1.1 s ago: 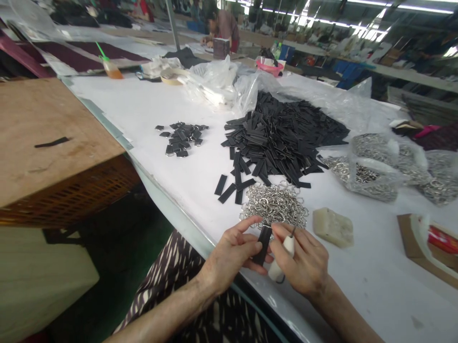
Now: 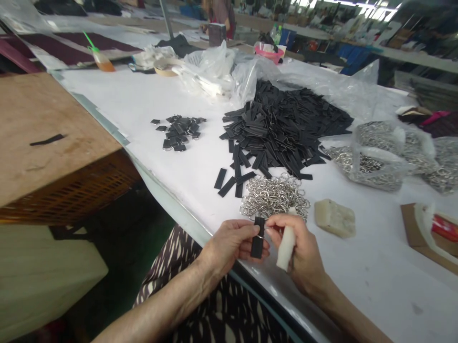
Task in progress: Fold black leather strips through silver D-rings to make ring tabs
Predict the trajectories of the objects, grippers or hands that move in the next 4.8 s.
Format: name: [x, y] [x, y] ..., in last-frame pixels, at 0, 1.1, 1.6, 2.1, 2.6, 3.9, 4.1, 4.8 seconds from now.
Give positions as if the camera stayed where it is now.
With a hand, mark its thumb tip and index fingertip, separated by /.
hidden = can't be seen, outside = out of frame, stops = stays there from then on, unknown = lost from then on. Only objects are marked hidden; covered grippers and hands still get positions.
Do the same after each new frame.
white-handled needle tool: [287, 246] [289, 236] [291, 236] [291, 238] [289, 243] [287, 244] [286, 243] [336, 233]
black leather strip: [258, 237] [262, 225] [263, 227] [263, 230] [261, 230] [261, 232] [260, 231] [256, 232]
left hand: [262, 227]/[263, 235] [267, 230]/[271, 237] [267, 232]/[271, 238] [268, 237]/[278, 237] [265, 234]/[272, 240] [266, 234]/[272, 242] [265, 235]/[271, 241] [261, 229]/[265, 241]
right hand: [273, 234]/[273, 229] [272, 231]/[278, 227] [273, 230]/[279, 223] [272, 232]/[278, 228] [270, 233]/[275, 232] [270, 235]/[276, 235] [269, 234]/[275, 232] [310, 222]/[300, 218]

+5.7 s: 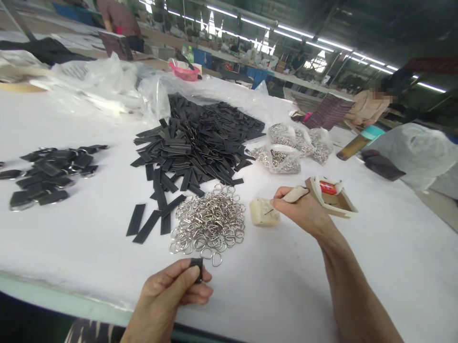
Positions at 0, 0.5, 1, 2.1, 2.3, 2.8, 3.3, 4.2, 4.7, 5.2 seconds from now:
white-handled needle tool: [291, 197] [286, 197] [274, 226] [252, 233] [247, 231] [275, 209] [229, 283] [240, 271] [238, 261] [238, 262]
black leather strip: [196, 269] [197, 270] [203, 272] [213, 278] [215, 281] [210, 283] [200, 277] [134, 246] [14, 206] [14, 206]
left hand: [204, 267]/[206, 275] [204, 268]/[206, 275] [204, 274]/[211, 282] [212, 285]/[219, 296] [215, 288]/[220, 304] [210, 286]/[214, 306] [197, 278]/[204, 291] [129, 250]/[132, 260] [116, 225]/[116, 222] [139, 225]/[138, 226]
right hand: [275, 202]/[279, 210] [271, 202]/[274, 210] [249, 231]/[256, 242] [226, 249]/[232, 259] [222, 249]/[232, 258] [255, 209]/[257, 222] [209, 277]/[203, 271] [211, 267]/[216, 260] [213, 254]/[223, 255] [230, 250]/[234, 258]

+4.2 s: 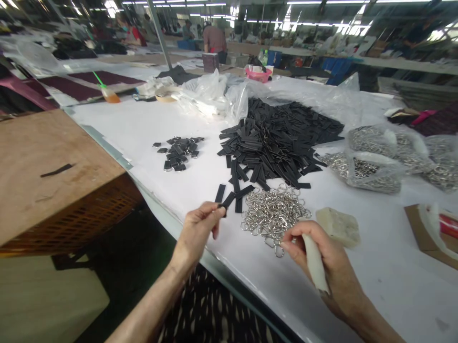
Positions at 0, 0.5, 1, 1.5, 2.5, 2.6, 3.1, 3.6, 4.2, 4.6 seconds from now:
white-handled needle tool: [315, 262] [311, 254] [309, 255] [274, 266] [310, 258] [308, 260] [296, 267] [298, 262] [299, 261] [288, 277]
black leather strip: [221, 209] [170, 165] stops
black leather strip: [220, 193] [220, 193] [225, 192] [234, 216] [261, 244] [261, 244] [264, 245] [269, 254] [266, 248] [258, 243]
silver D-ring: hidden hidden hidden hidden [275, 237] [273, 238] [271, 238] [277, 234] [270, 233] [258, 239]
left hand: [227, 209]/[226, 216] [214, 190]/[213, 189] [222, 196]/[222, 196] [240, 217]/[237, 214] [262, 244]/[267, 243] [263, 245]/[270, 243] [273, 257]/[281, 246] [275, 253]/[282, 252] [270, 251]/[267, 232] [263, 243]/[266, 233]
right hand: [285, 247]/[288, 244] [286, 237]/[293, 243] [300, 242]/[305, 250] [272, 249]/[267, 254] [283, 238]/[283, 233] [280, 241]/[281, 235] [281, 249]/[276, 242] [286, 243]/[280, 234] [283, 244]/[279, 236] [276, 254]/[269, 260]

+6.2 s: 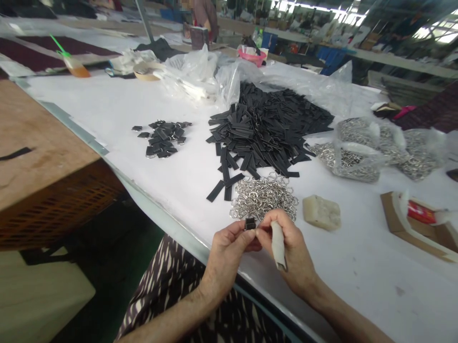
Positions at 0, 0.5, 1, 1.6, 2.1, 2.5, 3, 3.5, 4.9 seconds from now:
white-handled needle tool: [278, 244] [278, 243] [278, 242] [277, 241] [277, 242] [278, 242] [297, 237] [372, 212] [360, 201]
silver D-ring: [253, 230] [254, 230] hidden hidden hidden hidden [251, 240] [251, 239] [257, 235]
left hand: [257, 230]/[264, 230] [257, 231]/[263, 232] [259, 232]/[263, 234] [260, 233]/[262, 240] [260, 231]/[266, 234] [259, 232]/[262, 238] [255, 230]/[259, 236] [256, 229]/[260, 238] [266, 229]/[262, 232]
right hand: [261, 231]/[266, 232] [261, 229]/[262, 224] [261, 230]/[262, 226] [261, 231]/[264, 228] [260, 231]/[264, 229] [261, 232]/[265, 230] [273, 225]/[279, 225] [342, 200]/[338, 208] [337, 203]/[335, 209]

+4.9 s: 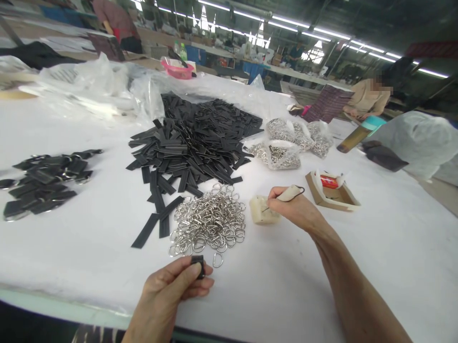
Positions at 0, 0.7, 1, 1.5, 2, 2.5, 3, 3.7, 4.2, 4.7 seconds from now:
white-handled needle tool: [286, 196] [279, 222] [265, 232] [256, 234] [273, 211] [275, 211] [274, 224] [269, 220] [229, 280] [223, 285]
black leather strip: [198, 266] [208, 265] [213, 269] [217, 272] [217, 280] [211, 278] [177, 264] [12, 215] stops
black leather strip: [145, 231] [145, 231] [145, 231] [145, 231] [145, 231] [145, 231] [145, 231] [147, 232] [145, 231] [145, 250]
left hand: [207, 265]/[207, 268] [207, 270]/[215, 273] [209, 275]/[219, 276] [213, 279]/[222, 285] [217, 284]/[221, 298] [208, 282]/[213, 297] [166, 267]/[171, 273] [136, 234]/[136, 230] [142, 240]/[147, 236] [144, 258]/[152, 250]
right hand: [271, 204]/[272, 210] [252, 228]/[259, 237] [233, 246]/[239, 257] [229, 254]/[234, 264] [246, 226]/[253, 234] [250, 221]/[260, 232] [239, 224]/[243, 236] [240, 218]/[243, 214] [226, 265]/[223, 276] [225, 265]/[211, 275]

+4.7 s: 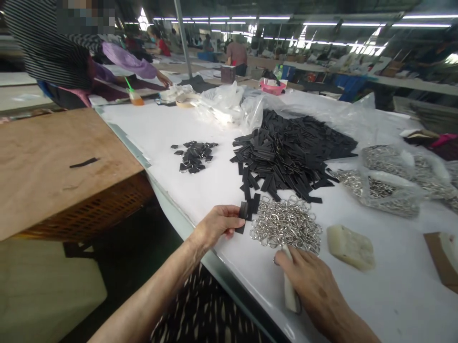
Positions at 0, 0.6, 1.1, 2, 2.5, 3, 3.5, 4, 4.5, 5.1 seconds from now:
white-handled needle tool: [290, 281] [283, 271] [338, 257] [326, 258] [328, 255] [316, 260] [317, 260] [318, 261] [321, 265] [282, 289]
black leather strip: [242, 217] [258, 233] [278, 259] [278, 250] [281, 262] [279, 250] [283, 250] [284, 255] [279, 258] [267, 246]
silver D-ring: [278, 259] [275, 258] [300, 243] [296, 246] [293, 246] [288, 251] [289, 251] [288, 254] [280, 253] [269, 244]
left hand: [246, 222]/[248, 220] [263, 238]/[265, 233] [284, 261]/[285, 265] [274, 256]/[283, 265] [284, 262]/[288, 260] [276, 255]/[287, 254] [276, 254]/[287, 254] [278, 258]/[289, 263] [284, 258]/[280, 239] [269, 253]/[266, 240]
right hand: [294, 267]/[280, 265] [289, 256]/[280, 260] [307, 247]/[313, 243] [305, 247]/[305, 248] [304, 244]/[304, 244] [298, 246]/[307, 251] [299, 247]/[309, 252] [299, 250]/[307, 254] [302, 246]/[308, 251] [280, 267]/[272, 278]

